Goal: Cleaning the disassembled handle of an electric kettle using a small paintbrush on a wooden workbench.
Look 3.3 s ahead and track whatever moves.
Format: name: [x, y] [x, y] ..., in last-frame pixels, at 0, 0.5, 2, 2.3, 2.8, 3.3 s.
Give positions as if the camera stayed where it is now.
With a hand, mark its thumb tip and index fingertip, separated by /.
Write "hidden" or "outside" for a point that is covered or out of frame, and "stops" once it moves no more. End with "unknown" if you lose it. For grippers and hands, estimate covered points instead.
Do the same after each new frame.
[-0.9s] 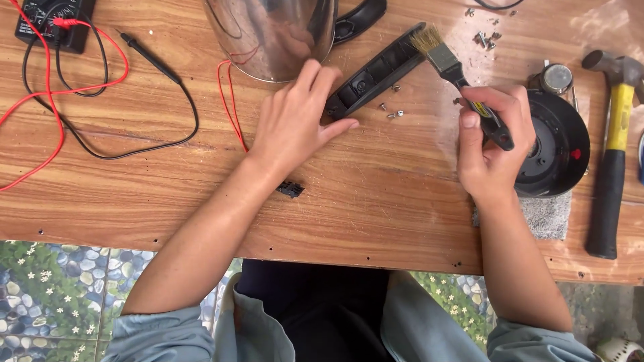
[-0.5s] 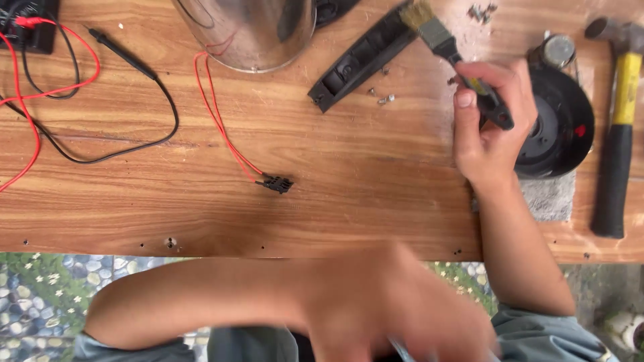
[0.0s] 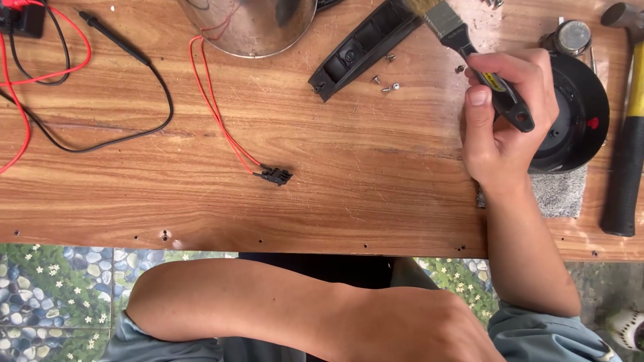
small paintbrush with black handle: [469, 54] [447, 63] [452, 54] [463, 48] [471, 35] [479, 41]
left hand: outside [410, 138]/[362, 80] [344, 96]/[327, 60] stops
right hand: [481, 87]/[475, 63] [453, 94]/[452, 69] [465, 83]/[459, 59] [468, 77]/[467, 52] [470, 68]/[474, 37] [488, 63]/[492, 41]

